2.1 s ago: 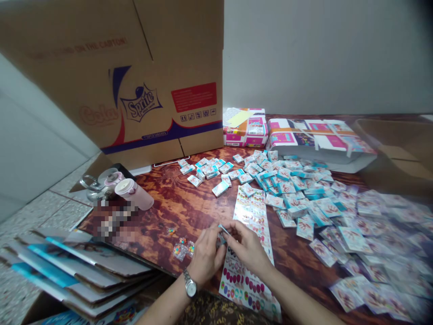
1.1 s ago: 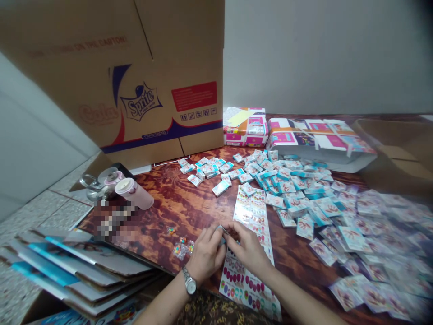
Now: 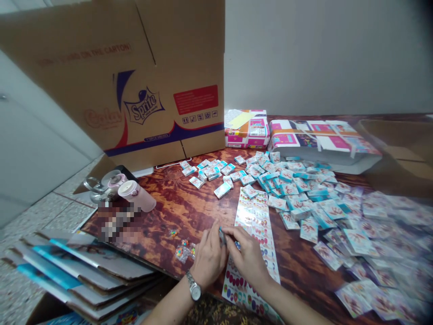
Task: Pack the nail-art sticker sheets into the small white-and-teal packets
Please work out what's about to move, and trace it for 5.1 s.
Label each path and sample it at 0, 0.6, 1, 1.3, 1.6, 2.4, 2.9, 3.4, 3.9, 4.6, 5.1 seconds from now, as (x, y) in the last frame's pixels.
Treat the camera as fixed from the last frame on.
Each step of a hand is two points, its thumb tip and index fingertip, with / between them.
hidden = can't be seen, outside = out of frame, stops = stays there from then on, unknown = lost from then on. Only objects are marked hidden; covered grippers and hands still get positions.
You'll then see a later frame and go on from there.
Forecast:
nail-art sticker sheet: hidden hidden hidden hidden hidden (258, 238) (262, 239) (241, 235) (240, 234) (222, 238) (208, 240)
left hand: (221, 242)/(220, 221) (222, 245)/(220, 222) (225, 245)/(221, 220) (223, 242)/(220, 217) (226, 240)/(226, 216) (239, 262)/(238, 241) (246, 260)/(241, 232) (237, 231)/(239, 232) (234, 232)/(236, 225) (225, 238)/(219, 228) (192, 256)/(196, 249)
right hand: (229, 236)/(220, 232) (229, 241)/(222, 230) (230, 244)/(222, 234) (229, 239)/(227, 221) (230, 237)/(222, 223) (258, 250)/(254, 221) (264, 235)/(257, 233) (250, 239)/(238, 239) (241, 236)/(237, 227) (230, 247)/(224, 244) (216, 239)/(214, 242)

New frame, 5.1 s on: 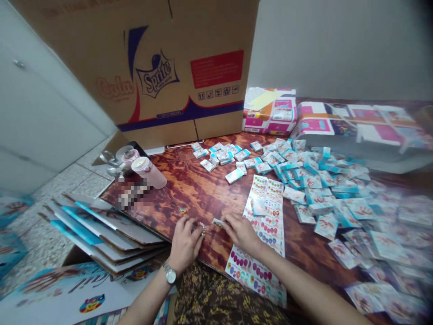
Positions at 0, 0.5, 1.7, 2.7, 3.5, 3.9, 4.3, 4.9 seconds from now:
small white-and-teal packet: (235, 174) (235, 174) (237, 186) (240, 225) (244, 221) stops
nail-art sticker sheet: (218, 222) (212, 223) (260, 200) (251, 213) (248, 213) hidden hidden hidden
left hand: (201, 234)/(205, 228) (215, 244)/(218, 232) (241, 186)/(240, 185) (243, 214)/(247, 226) (238, 231)/(248, 213) (236, 230)/(246, 214) (240, 237)/(253, 222) (241, 232)/(248, 219)
right hand: (226, 222)/(224, 225) (218, 228)/(217, 229) (266, 208)/(260, 206) (254, 223)/(251, 214) (251, 224)/(246, 215) (253, 224)/(249, 221) (251, 228)/(246, 222) (252, 223)/(246, 211)

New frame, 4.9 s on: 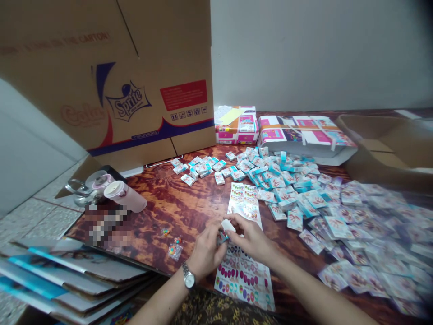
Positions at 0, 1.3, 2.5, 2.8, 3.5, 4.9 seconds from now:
small white-and-teal packet: hidden (239, 212) (248, 196) hidden hidden hidden
nail-art sticker sheet: hidden hidden hidden (241, 218) (221, 231) (208, 237)
left hand: (221, 242)/(226, 227) (219, 237)/(217, 214) (206, 236)/(209, 223) (211, 238)/(214, 225) (217, 223)/(217, 222) (206, 236)/(206, 231)
right hand: (229, 230)/(224, 220) (223, 237)/(216, 217) (244, 205)/(245, 185) (232, 236)/(231, 214) (231, 238)/(219, 236) (212, 236)/(207, 233)

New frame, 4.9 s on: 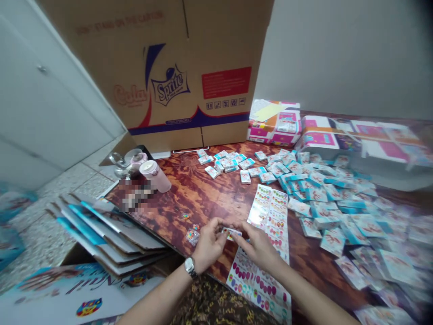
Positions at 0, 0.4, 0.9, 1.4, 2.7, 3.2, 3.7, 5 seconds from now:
small white-and-teal packet: (212, 172) (212, 172) (212, 172) (212, 172) (211, 170) (216, 198) (227, 212) (240, 224)
nail-art sticker sheet: (231, 233) (231, 224) (230, 223) (235, 217) (219, 219) (239, 201) (237, 209) hidden
tiny clear bag of colorful beads: (196, 227) (200, 223) (209, 222) (219, 221) hidden hidden hidden hidden
left hand: (229, 231)/(229, 226) (206, 248)/(212, 236) (199, 223)/(203, 220) (207, 226)/(209, 215) (217, 173)/(211, 167) (216, 203)/(211, 188) (223, 217)/(227, 202) (232, 232)/(241, 215)
right hand: (236, 233)/(230, 229) (235, 224)/(234, 227) (233, 224)/(231, 225) (238, 217)/(236, 218) (226, 220)/(224, 224) (242, 202)/(242, 208) (241, 211)/(244, 218) (247, 224)/(243, 207)

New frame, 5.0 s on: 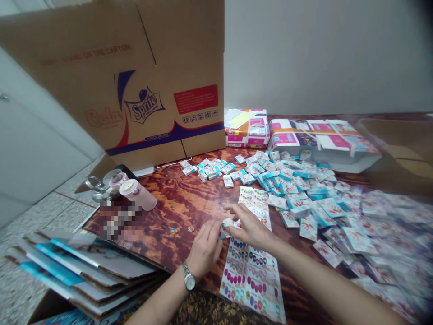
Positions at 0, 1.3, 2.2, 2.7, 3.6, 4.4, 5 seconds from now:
small white-and-teal packet: (225, 228) (220, 229) (225, 234) (234, 214) hidden hidden hidden
nail-art sticker sheet: hidden hidden hidden hidden (238, 227) (231, 228) (214, 235)
left hand: (218, 238)/(223, 220) (219, 238)/(220, 220) (223, 237)/(220, 215) (231, 237)/(221, 209) (234, 239)/(231, 218) (228, 232)/(232, 226) (219, 234)/(213, 226)
right hand: (230, 227)/(224, 212) (225, 227)/(221, 227) (230, 235)/(227, 223) (241, 209)/(240, 203) (244, 219)/(234, 217) (232, 232)/(230, 224) (227, 242)/(219, 237)

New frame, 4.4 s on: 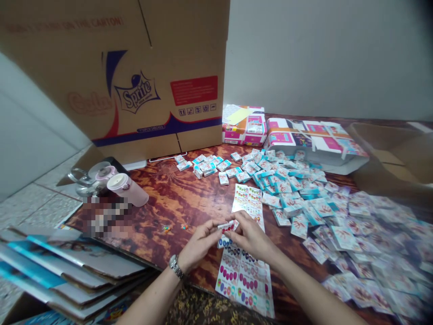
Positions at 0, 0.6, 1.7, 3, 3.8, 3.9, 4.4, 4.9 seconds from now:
small white-and-teal packet: hidden hidden hidden (227, 211) (233, 224) stops
nail-art sticker sheet: (227, 227) (209, 233) (189, 258) (235, 210) (238, 215) (238, 215) hidden hidden
left hand: (224, 231)/(228, 225) (215, 233)/(208, 224) (181, 257)/(185, 254) (218, 219)/(225, 202) (221, 234)/(233, 217) (223, 234)/(233, 217) (222, 236)/(234, 220) (223, 236)/(232, 223)
right hand: (228, 231)/(226, 223) (221, 241)/(214, 236) (191, 268)/(194, 268) (234, 211)/(236, 217) (237, 225)/(236, 216) (236, 224)/(236, 215) (234, 223)/(228, 213) (238, 229)/(230, 211)

